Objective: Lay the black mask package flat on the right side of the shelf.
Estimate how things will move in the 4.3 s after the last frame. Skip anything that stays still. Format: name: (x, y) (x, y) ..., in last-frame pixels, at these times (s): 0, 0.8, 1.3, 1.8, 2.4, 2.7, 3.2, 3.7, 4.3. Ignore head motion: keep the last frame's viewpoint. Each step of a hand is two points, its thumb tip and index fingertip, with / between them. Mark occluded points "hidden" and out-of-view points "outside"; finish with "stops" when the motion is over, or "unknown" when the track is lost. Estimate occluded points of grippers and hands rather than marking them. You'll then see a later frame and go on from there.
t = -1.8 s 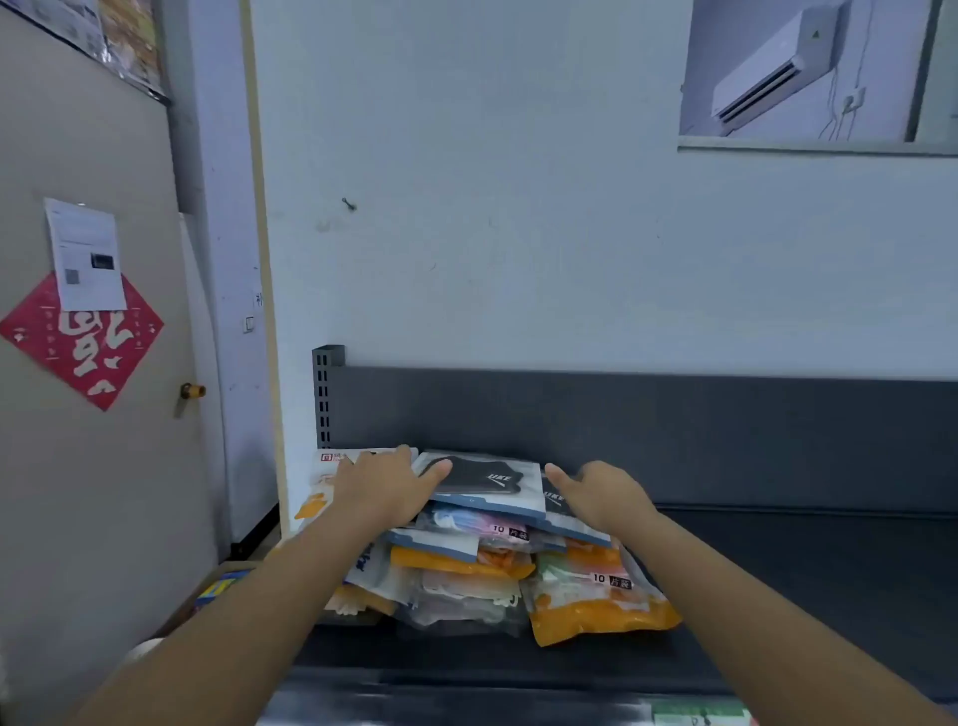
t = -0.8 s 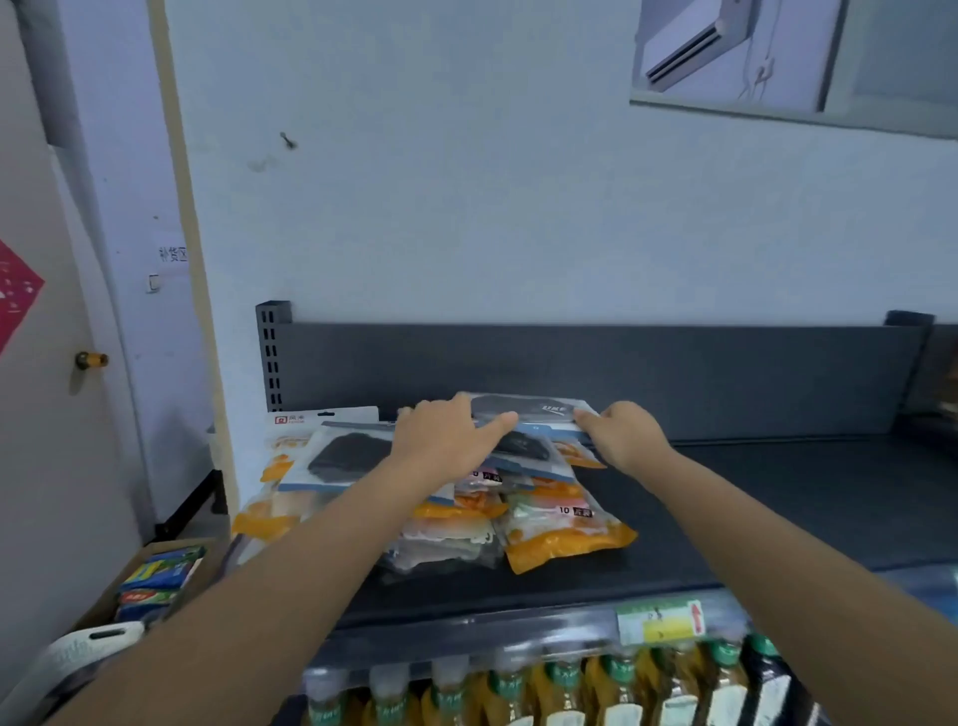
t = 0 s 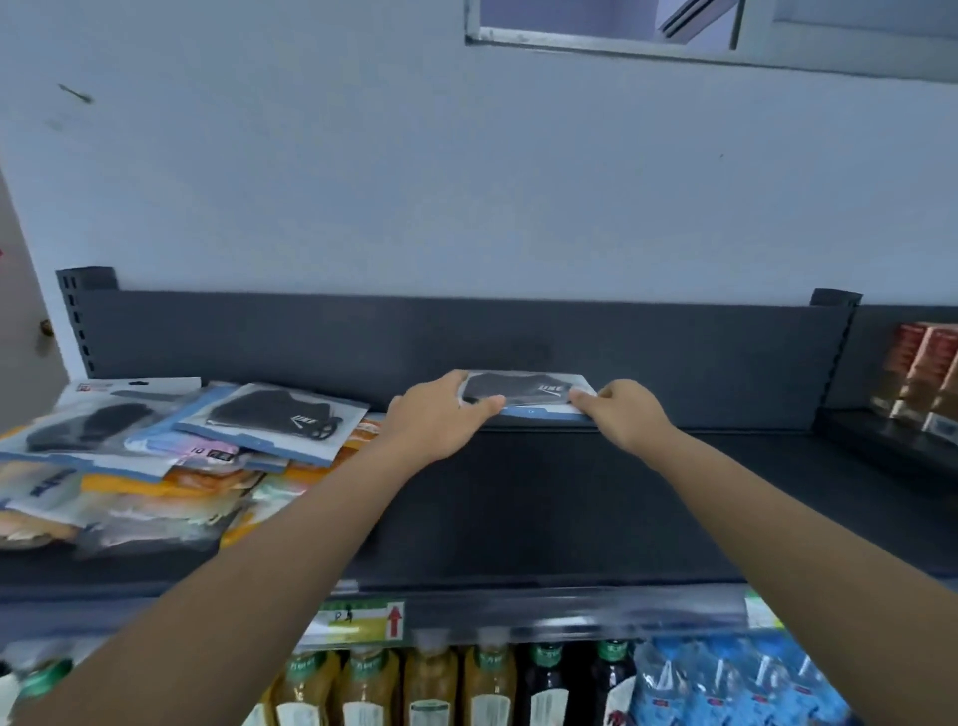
black mask package: (524, 392) (731, 416) (818, 444) (830, 466) stops
black mask package: (277, 418) (277, 418) (277, 418) (277, 418) (277, 418) (277, 418) (277, 418) (287, 423) (303, 398)
left hand: (503, 392)/(468, 368) (713, 428)/(659, 406) (810, 456)/(748, 440) (817, 483)/(762, 479) (677, 443)/(621, 438) (505, 448)/(448, 436) (266, 422)/(216, 404) (255, 389)/(214, 384) (266, 376)/(248, 372)
right hand: (574, 391)/(614, 412) (758, 421)/(808, 436) (849, 450)/(871, 462) (856, 475)/(896, 483) (736, 429)/(749, 424) (570, 429)/(581, 413) (367, 419)/(401, 438) (318, 391)/(356, 423) (332, 384)/(358, 406)

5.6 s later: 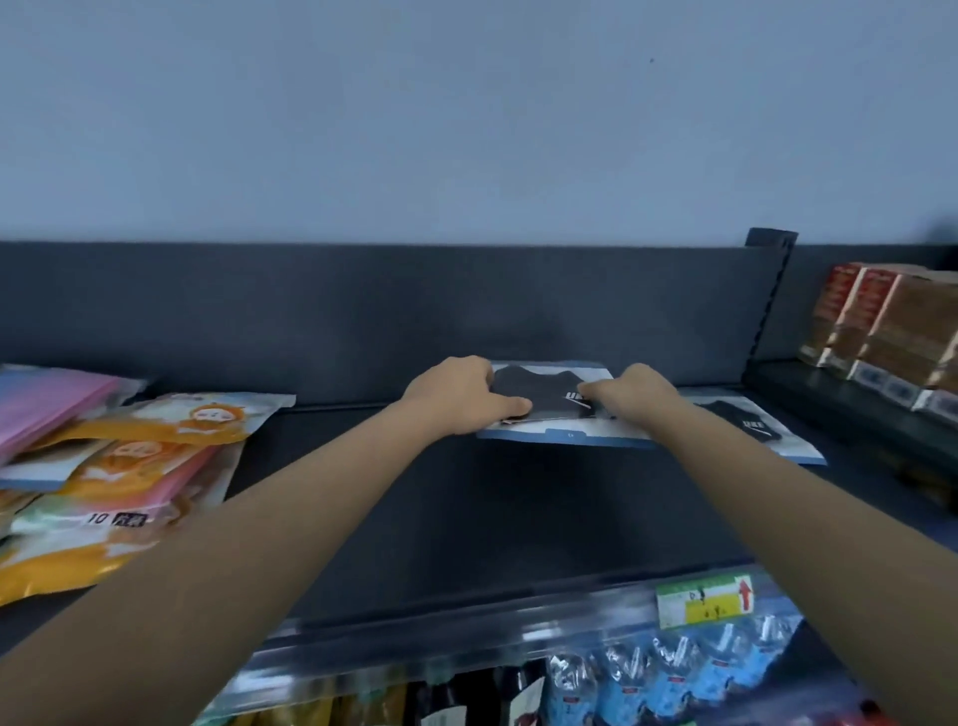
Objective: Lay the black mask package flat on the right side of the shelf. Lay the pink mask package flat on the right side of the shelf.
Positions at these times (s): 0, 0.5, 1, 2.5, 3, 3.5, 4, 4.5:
black mask package: (557, 401) (685, 398) (733, 420) hidden hidden hidden (727, 422) (727, 422)
pink and blue mask package: (52, 401) (52, 401) (52, 401) (52, 401) (17, 419) (53, 420) (241, 411) (473, 414)
left hand: (530, 401)/(489, 396) (677, 406)/(629, 395) (737, 427)/(690, 416) outside outside outside (146, 383)/(137, 368) (462, 391)/(422, 391)
right hand: (583, 388)/(612, 404) (721, 382)/(740, 395) (761, 410)/(785, 426) (134, 420)/(177, 432) (42, 386)/(98, 399) (16, 397)/(42, 425) (214, 391)/(272, 389) (477, 388)/(503, 388)

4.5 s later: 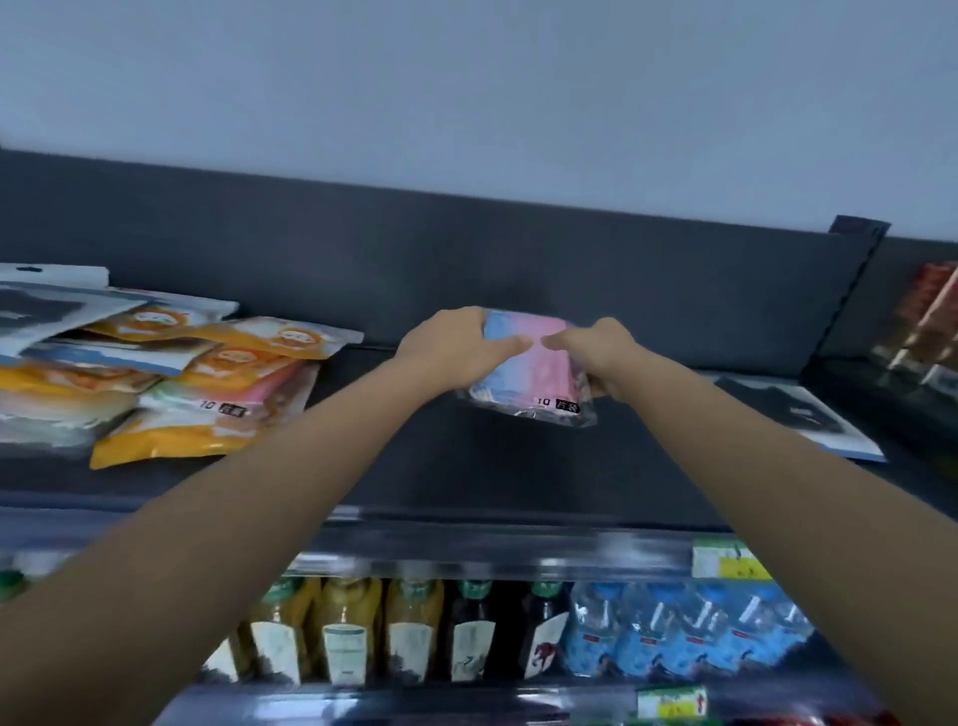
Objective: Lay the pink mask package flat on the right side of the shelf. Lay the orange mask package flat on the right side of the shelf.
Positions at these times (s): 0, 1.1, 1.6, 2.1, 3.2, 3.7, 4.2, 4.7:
pink and blue mask package: (530, 365) (676, 406) (656, 401) stops
orange mask package: (275, 340) (275, 340) (275, 340) (275, 340) (302, 327) (401, 341) (544, 380) (559, 399)
left hand: (528, 335)/(487, 335) (677, 409)/(638, 393) (563, 356)/(515, 354) (285, 323)/(229, 316) (255, 304)/(222, 311) (367, 316)/(350, 316) (523, 366)/(493, 365) (520, 373)/(487, 376)
right hand: (539, 338)/(563, 343) (691, 401)/(722, 395) (599, 366)/(625, 364) (348, 342)/(377, 358) (312, 315)/(335, 321) (417, 328)/(438, 333) (567, 367)/(588, 372) (594, 390)/(614, 389)

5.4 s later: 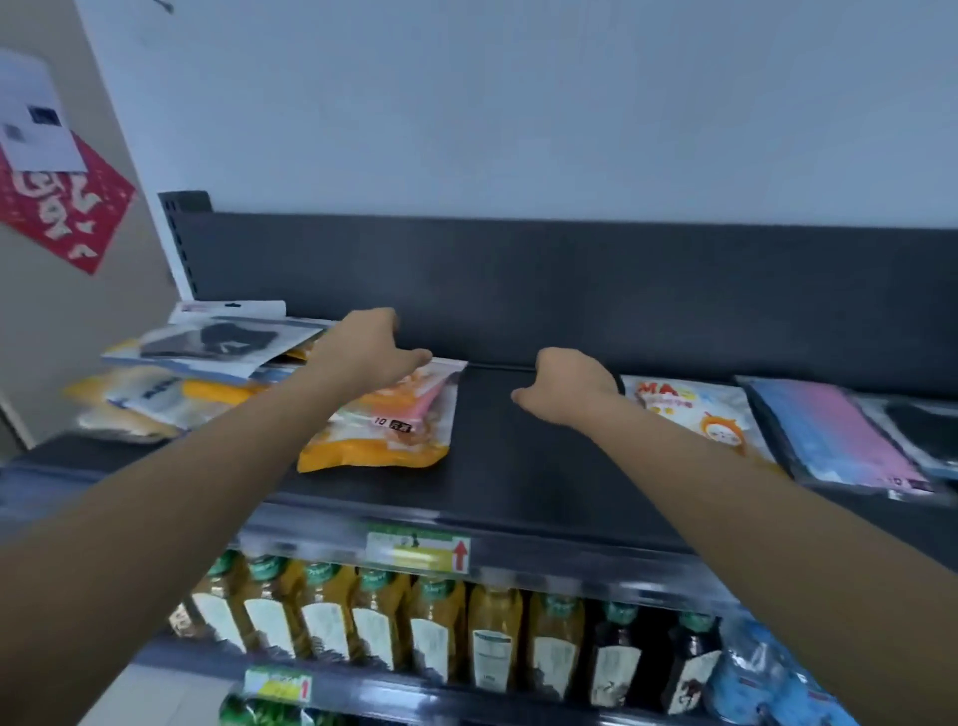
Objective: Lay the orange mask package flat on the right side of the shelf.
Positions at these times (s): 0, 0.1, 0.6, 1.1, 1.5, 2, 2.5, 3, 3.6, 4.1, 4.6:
orange mask package: (407, 392) (407, 392) (397, 385) (493, 362) (634, 361) (690, 415) (685, 423) stops
orange mask package: (332, 346) (332, 346) (332, 346) (332, 346) (332, 346) (332, 346) (332, 346) (332, 346) (366, 333) (494, 315) (628, 345)
left hand: (431, 350)/(394, 339) (393, 344)/(358, 326) (349, 351)/(327, 335) (453, 348)/(423, 353) (606, 352)/(580, 371) (671, 394)/(628, 400) (477, 331)/(434, 335) (273, 294)/(247, 287) (292, 293)/(275, 293) (438, 304)/(426, 326) (588, 348)/(564, 349)
right hand: (526, 389)/(547, 391) (486, 382)/(507, 387) (416, 381)/(433, 392) (539, 357)/(525, 342) (694, 368)/(677, 353) (766, 401)/(781, 406) (558, 366)/(567, 372) (363, 342)/(368, 353) (390, 332)/(401, 327) (526, 307)/(503, 294) (676, 348)/(677, 347)

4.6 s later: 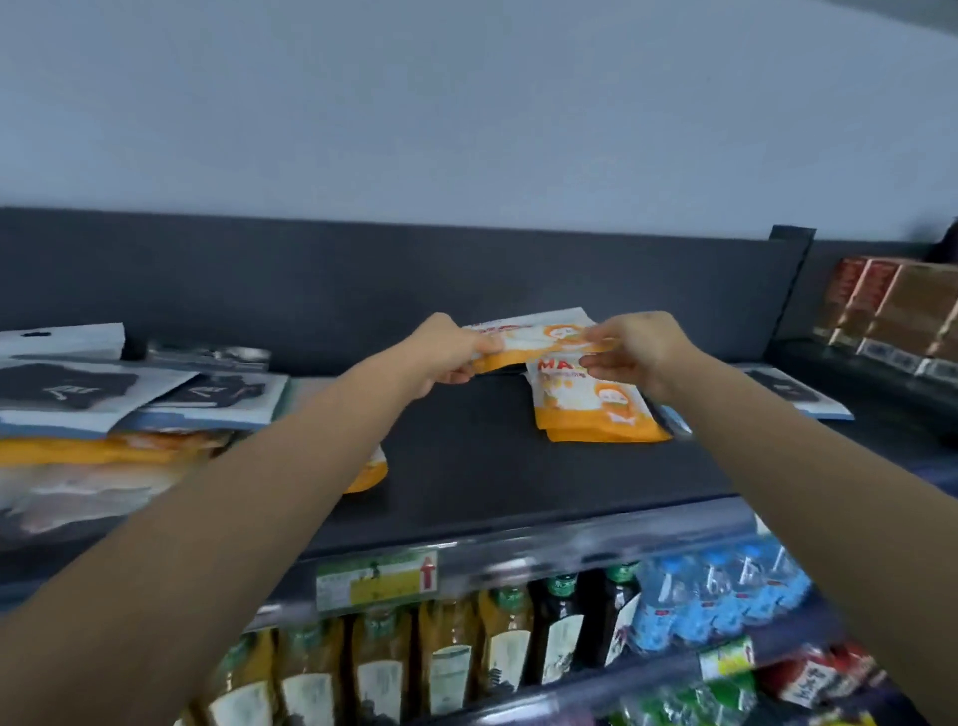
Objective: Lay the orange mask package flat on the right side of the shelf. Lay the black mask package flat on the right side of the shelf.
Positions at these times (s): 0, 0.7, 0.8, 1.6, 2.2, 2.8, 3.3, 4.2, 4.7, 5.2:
orange mask package: (533, 340) (579, 379) stops
black mask package: (67, 391) (67, 391) (67, 391) (67, 391) (50, 393) (37, 385) (166, 346) (614, 352) (719, 340) (797, 368)
left hand: (505, 344)/(477, 349) (566, 381)/(542, 378) (559, 373)/(541, 373) (232, 363)/(184, 358) (11, 355)/outside (1, 354)/outside (123, 318)/(58, 305) (603, 340)/(533, 332) (704, 342)/(647, 334) (789, 365)/(725, 353)
right hand: (583, 337)/(582, 336) (621, 387)/(631, 386) (628, 370)/(645, 369) (349, 373)/(377, 378) (137, 375)/(164, 390) (126, 391)/(143, 386) (284, 347)/(273, 337) (676, 356)/(676, 345) (752, 332)/(759, 339) (815, 373)/(827, 368)

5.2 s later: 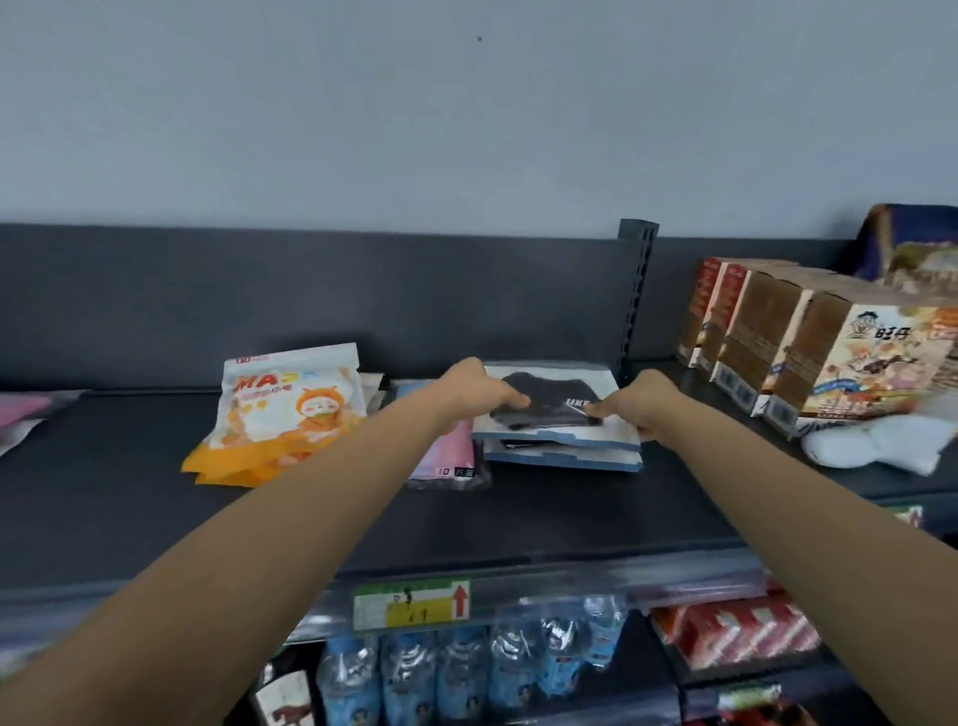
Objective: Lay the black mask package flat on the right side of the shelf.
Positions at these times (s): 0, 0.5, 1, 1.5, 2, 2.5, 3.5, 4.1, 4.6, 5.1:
black mask package: (551, 401) (559, 424) (540, 432) (540, 432) (540, 432) (540, 432) (540, 432) (540, 432) (540, 432) hidden
black mask package: outside outside outside outside outside outside (250, 383) (455, 375) (550, 406) (537, 417)
left hand: (529, 398)/(485, 378) (497, 404)/(461, 392) (120, 414)/(62, 388) outside outside outside (195, 390)/(191, 360) (421, 381)/(370, 372) (519, 399)/(487, 394) (449, 380)/(413, 381)
right hand: (579, 408)/(614, 401) (546, 398)/(574, 407) (234, 391)/(265, 394) outside outside outside (296, 364)/(319, 377) (506, 361)/(532, 385) (583, 389)/(614, 406) (497, 360)/(525, 351)

